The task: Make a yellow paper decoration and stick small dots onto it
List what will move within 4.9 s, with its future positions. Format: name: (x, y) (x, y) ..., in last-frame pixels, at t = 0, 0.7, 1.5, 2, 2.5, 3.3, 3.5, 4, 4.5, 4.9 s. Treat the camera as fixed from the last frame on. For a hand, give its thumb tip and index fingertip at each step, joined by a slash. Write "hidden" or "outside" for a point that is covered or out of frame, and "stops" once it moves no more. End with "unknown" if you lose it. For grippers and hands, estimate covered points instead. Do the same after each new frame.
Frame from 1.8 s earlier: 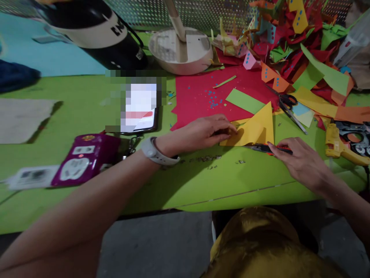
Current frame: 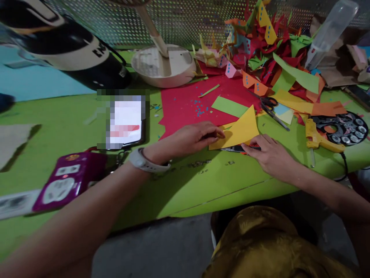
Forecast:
yellow folded paper triangle: (242, 130) (242, 133) (244, 132) (247, 128) (239, 133) (209, 108) (203, 103) (233, 139) (234, 140) (242, 138)
orange and black utility knife: (244, 149) (236, 161) (248, 163) (248, 163) (248, 163) (241, 162) (241, 164) (251, 100) (248, 110) (248, 110)
wide yellow paper strip: hidden hidden (256, 110) (289, 101) (293, 103) stops
left hand: (219, 139)/(224, 138) (220, 143)/(225, 138) (224, 148)/(227, 117) (230, 161)/(241, 140) (225, 135)/(230, 119) (195, 117)/(201, 96) (198, 112)/(197, 96) (216, 143)/(227, 144) (225, 158)/(236, 160) (230, 157)/(237, 157)
right hand: (258, 153)/(242, 146) (254, 164)/(238, 158) (271, 112)/(270, 104) (291, 105)/(292, 98) (258, 136)/(251, 137) (252, 166)/(254, 157) (255, 163)/(254, 154) (255, 103)/(259, 96) (250, 153)/(249, 155) (253, 157)/(248, 156)

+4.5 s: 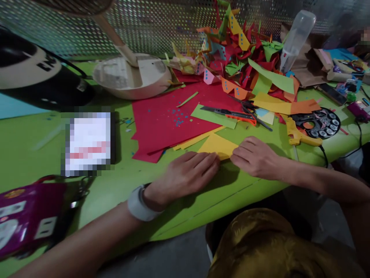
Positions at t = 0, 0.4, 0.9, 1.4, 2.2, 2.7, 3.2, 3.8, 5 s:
yellow folded paper triangle: (217, 146) (226, 144) (225, 145) (224, 147) (225, 144) (225, 145) (227, 145) (225, 142) (227, 137)
left hand: (209, 166)/(222, 167) (215, 164)/(224, 163) (220, 159)/(222, 163) (214, 156)/(198, 164) (236, 195)/(233, 151) (236, 195)/(233, 151) (235, 194)/(234, 153) (235, 194)/(234, 154) (214, 152)/(226, 135)
right hand: (235, 158)/(235, 160) (239, 161)/(235, 161) (235, 157)/(237, 156) (239, 152)/(242, 152) (238, 155)/(241, 155) (237, 152)/(241, 153) (246, 147)/(252, 150) (231, 190)/(230, 154) (238, 178)/(231, 148)

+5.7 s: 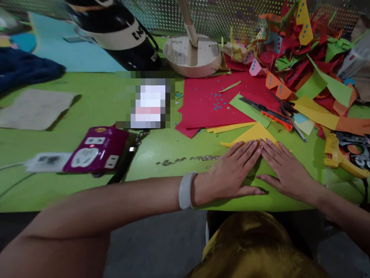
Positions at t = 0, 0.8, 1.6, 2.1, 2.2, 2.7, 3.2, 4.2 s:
left hand: (263, 196)/(261, 149) (262, 195)/(258, 150) (257, 193)/(253, 149) (257, 193)/(253, 149) (257, 193)/(253, 149) (255, 193)/(258, 149) (257, 190)/(254, 149) (226, 156)/(211, 153)
right hand: (258, 177)/(258, 148) (258, 177)/(257, 148) (255, 178)/(255, 148) (272, 174)/(272, 149) (277, 174)/(278, 151) (244, 175)/(249, 146) (264, 175)/(266, 150) (266, 174)/(269, 149)

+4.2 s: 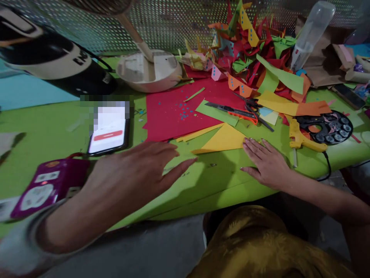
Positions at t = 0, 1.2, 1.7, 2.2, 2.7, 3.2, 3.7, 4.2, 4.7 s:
yellow folded paper triangle: (224, 139) (225, 140) (231, 138) (228, 138) (232, 139) (228, 140) stops
left hand: (193, 160)/(182, 161) (196, 154)/(177, 168) (230, 182)/(232, 148) (229, 183)/(232, 149) (229, 183)/(232, 148) (223, 165)/(227, 153) (215, 157)/(222, 154) (218, 147)/(219, 148) (212, 152)/(220, 146)
right hand: (242, 169)/(242, 145) (244, 167)/(242, 145) (245, 157)/(245, 145) (231, 153)/(242, 153) (260, 145)/(266, 146) (244, 151)/(241, 149) (241, 150)/(243, 150) (239, 144)/(242, 145) (240, 144)/(242, 145)

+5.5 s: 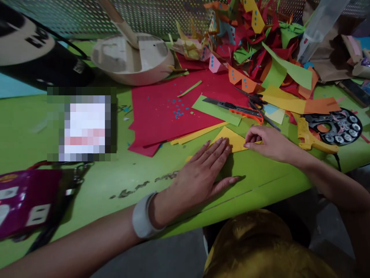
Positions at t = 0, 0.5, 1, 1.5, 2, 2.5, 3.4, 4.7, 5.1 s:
yellow folded paper triangle: (230, 139) (232, 139) (227, 135) (227, 136) (226, 142) (232, 140) (225, 144) (229, 126) (231, 137)
left hand: (236, 181)/(235, 147) (237, 187)/(238, 148) (239, 186)/(236, 147) (236, 187)/(233, 147) (213, 195)/(211, 153) (232, 152)/(220, 158) (204, 161)/(181, 172) (227, 127)/(223, 131) (229, 127)/(228, 135)
right hand: (246, 145)/(247, 145) (257, 141)/(254, 141) (234, 179)/(231, 146) (234, 180)/(233, 145) (245, 178)/(242, 143) (244, 176)/(242, 144) (243, 175)/(240, 145) (254, 142)/(240, 134) (238, 155)/(222, 160)

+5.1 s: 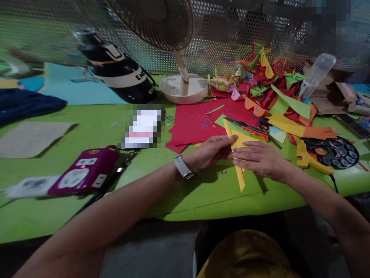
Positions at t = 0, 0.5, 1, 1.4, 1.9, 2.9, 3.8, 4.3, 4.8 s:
left hand: (239, 139)/(238, 145) (240, 142)/(239, 146) (240, 147)/(246, 146) (239, 142)/(242, 146) (235, 142)/(239, 145) (241, 146)/(236, 150) (239, 145)/(234, 151) (242, 146)/(240, 144) (246, 154)/(242, 150)
right hand: (244, 161)/(230, 165) (240, 155)/(236, 153) (243, 150)/(238, 139) (245, 145)/(247, 130) (241, 152)/(240, 145) (242, 149)/(244, 145) (245, 142)/(245, 144) (249, 140)/(251, 142) (250, 140)/(249, 142)

